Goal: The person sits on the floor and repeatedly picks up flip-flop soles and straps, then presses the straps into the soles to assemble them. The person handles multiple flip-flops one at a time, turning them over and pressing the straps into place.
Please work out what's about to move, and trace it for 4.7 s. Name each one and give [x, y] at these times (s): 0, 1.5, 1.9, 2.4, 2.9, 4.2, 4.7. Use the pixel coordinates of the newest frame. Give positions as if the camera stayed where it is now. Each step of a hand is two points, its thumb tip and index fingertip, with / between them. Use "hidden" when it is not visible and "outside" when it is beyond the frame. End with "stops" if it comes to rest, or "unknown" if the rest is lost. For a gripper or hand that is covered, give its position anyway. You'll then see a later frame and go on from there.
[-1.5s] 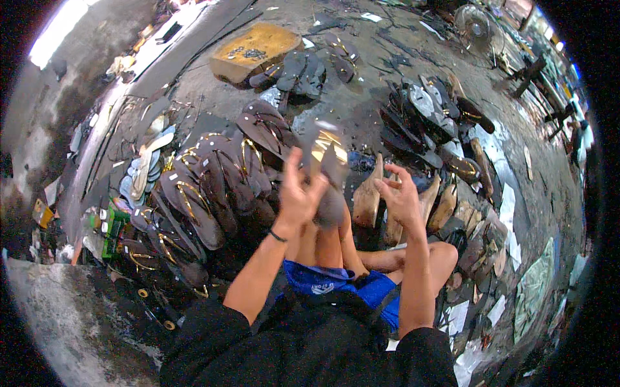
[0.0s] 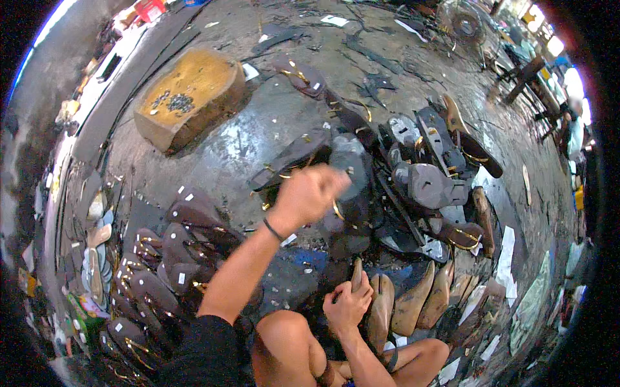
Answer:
brown flip-flop with gold strap: hidden [376, 335] outside outside outside outside outside
wooden shoe last: [357, 283] [357, 358] [357, 358] [357, 358] [359, 308] outside [335, 386]
left hand: [347, 183]/[338, 177] [361, 350]/[352, 334] outside outside outside/[286, 384] [268, 376]/[302, 355] outside/[330, 370]
right hand: [334, 294]/[342, 291] [387, 346]/[406, 319] outside outside [338, 317]/[373, 305] outside outside

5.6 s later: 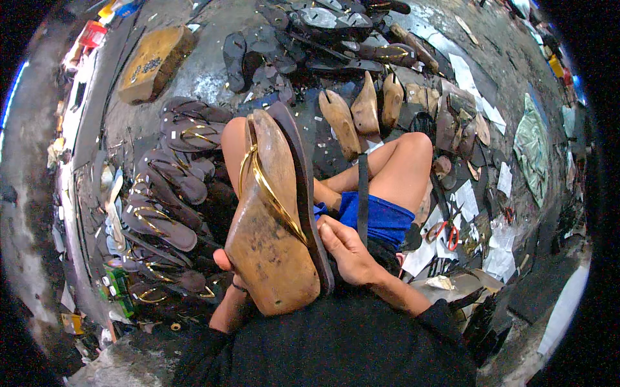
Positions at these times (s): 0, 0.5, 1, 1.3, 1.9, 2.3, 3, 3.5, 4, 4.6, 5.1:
brown flip-flop with gold strap: [302, 198] [307, 196] [323, 190] [353, 221] [415, 202] [330, 191] [273, 174] [259, 164] [192, 138] [193, 145] [193, 145]
brown flip-flop with gold strap: hidden hidden hidden hidden hidden hidden hidden hidden [285, 72] [276, 87] [304, 248]
wooden shoe last: [268, 223] [268, 234] [352, 204] [379, 240] [435, 260] [344, 210] [300, 175] [314, 130] [305, 118] stops
left hand: [209, 247]/[278, 207] [233, 257]/[285, 195] [294, 206]/[287, 180] [332, 256]/[326, 262] [330, 271]/[352, 232] [306, 233]/[299, 205] [251, 169]/[264, 140] [221, 153]/[252, 128] [189, 144]/[164, 143] [237, 122]/[219, 108] [287, 251]/[298, 239]
right hand: [319, 229]/[318, 244] [319, 275]/[330, 289] [377, 247]/[336, 181] [421, 264]/[371, 217] [394, 305]/[374, 250] [309, 233]/[325, 198] [311, 211]/[325, 171] [329, 144]/[335, 127] [278, 89]/[284, 75] [316, 115]/[317, 101] [335, 262]/[307, 237]

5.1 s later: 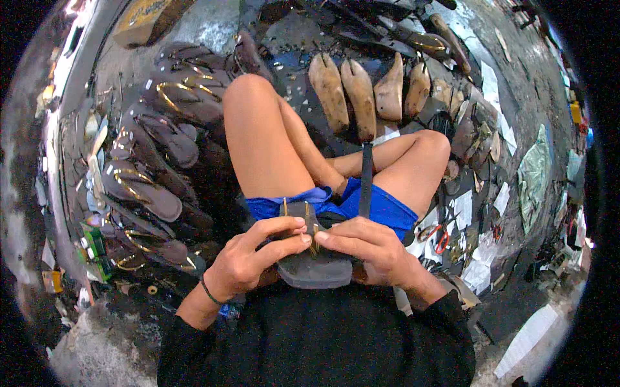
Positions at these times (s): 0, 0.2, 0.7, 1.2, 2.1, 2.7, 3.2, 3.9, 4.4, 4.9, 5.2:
brown flip-flop with gold strap: [310, 250] [306, 258] [289, 208] [297, 187] [279, 161] [279, 160] [285, 124] [324, 171] [331, 179] [380, 223] [372, 232]
wooden shoe last: [389, 90] [389, 90] [389, 90] [389, 84] [315, 191] [300, 170] [301, 121] [300, 188] [298, 230] [390, 238] [389, 256]
left hand: [291, 251]/[307, 240] [288, 265]/[297, 256] [290, 219]/[284, 195] [302, 196]/[311, 168] [249, 166]/[274, 146] [251, 161]/[282, 147] [280, 130]/[294, 117] [272, 242]/[292, 179] [272, 318]/[305, 207] [330, 223]/[319, 221] [333, 276]/[322, 287]
right hand: [338, 264]/[318, 239] [340, 262]/[317, 249] [345, 170]/[339, 144] [378, 94]/[399, 80] [323, 230]/[345, 193] [311, 216]/[332, 180] [307, 177]/[339, 139] [334, 206]/[314, 203] [299, 246]/[283, 244] [421, 268]/[379, 204] [420, 285]/[376, 242]

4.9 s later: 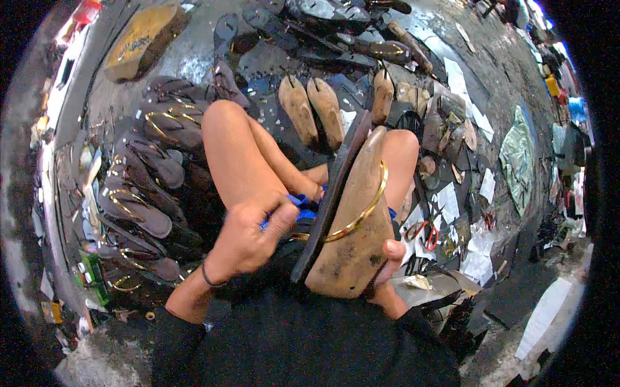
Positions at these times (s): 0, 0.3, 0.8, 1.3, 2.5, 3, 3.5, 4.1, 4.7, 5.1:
brown flip-flop with gold strap: [331, 198] [335, 218] [366, 176] [310, 177] [165, 132] stops
brown flip-flop with dark strap: [229, 85] [229, 85] [229, 85] [229, 85] [236, 94] [244, 144] [277, 229] [275, 190] [257, 161] [260, 190]
wooden shoe last: [356, 223] [362, 243] [396, 212] [326, 199] [365, 100] [365, 100] [365, 100] [365, 100] [322, 187] [272, 185]
left hand: [295, 213]/[288, 216] [308, 267]/[302, 283] [296, 237]/[312, 205] [284, 219]/[285, 204] [219, 174]/[210, 161] [248, 150]/[232, 120] [278, 252]/[281, 227] [277, 204]/[281, 182] [254, 147]/[267, 144] [239, 184]/[270, 173]
right hand: [392, 246]/[343, 195] [398, 265]/[350, 234] [361, 257]/[364, 193] [289, 221]/[303, 190] [257, 109]/[263, 101] [316, 205]/[311, 191] [319, 246]/[296, 226] [380, 97]/[397, 92] [369, 201]/[343, 189] [287, 222]/[301, 185]

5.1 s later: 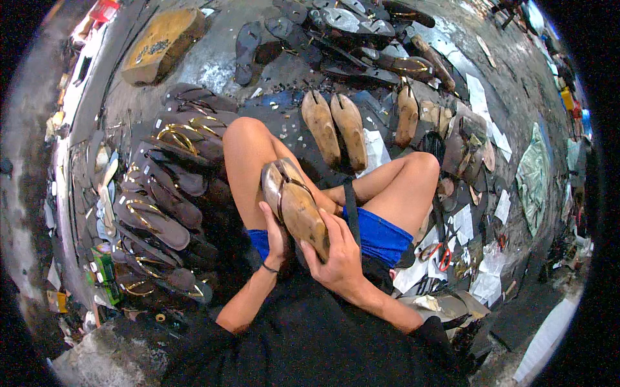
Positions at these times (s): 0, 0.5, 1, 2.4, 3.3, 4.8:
brown flip-flop with dark strap: [283, 211] [295, 164] [290, 189] [353, 257] [323, 210] [156, 169]
brown flip-flop with gold strap: [292, 39] [292, 39] [292, 39] [292, 39] [292, 39] [280, 118]
wooden shoe last: [295, 208] [308, 154] [303, 181] [373, 280] [355, 231] [379, 116]
left hand: [260, 200]/[292, 189] [308, 169]/[305, 151] [290, 186]/[305, 167] [329, 278]/[320, 294] [291, 210]/[332, 199] [253, 167]/[233, 145]
right hand: [308, 243]/[324, 209] [316, 207]/[343, 169] [315, 247]/[328, 201] [416, 281]/[371, 246] [364, 231]/[343, 205] [332, 169]/[335, 152]

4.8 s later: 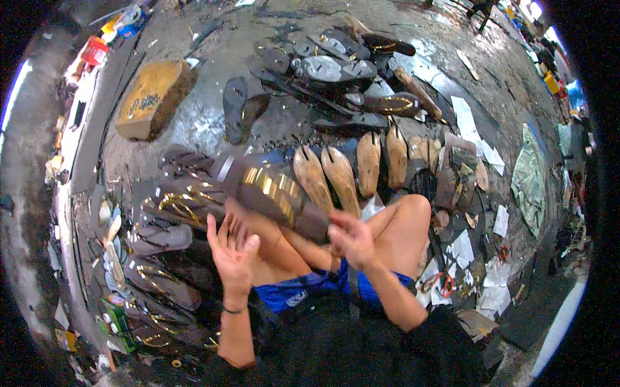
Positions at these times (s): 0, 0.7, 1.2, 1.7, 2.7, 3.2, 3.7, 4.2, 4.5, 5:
brown flip-flop with gold strap: [273, 193] [302, 340] [280, 293] [278, 262] [278, 266] [270, 272] [277, 243] [284, 266] [329, 319] [301, 310]
wooden shoe last: [312, 178] [312, 178] [312, 172] [343, 275] [306, 282] [284, 262] [290, 214] [294, 237] [299, 308] [321, 290]
left hand: [253, 240]/[232, 219] [294, 342]/[304, 333] [279, 280]/[271, 265] [276, 250]/[289, 234] [254, 262]/[288, 244] [253, 264]/[281, 246] [287, 242]/[293, 222] [283, 254]/[302, 237] [252, 383]/[315, 333] outside/[297, 301]
right hand: [328, 229]/[329, 211] [335, 340]/[318, 329] [312, 202]/[322, 182] [369, 298]/[358, 273] [324, 322]/[336, 288] [296, 299]/[307, 269] [301, 274]/[324, 238] [310, 306]/[323, 262] [335, 319]/[328, 330] [334, 334]/[310, 301]

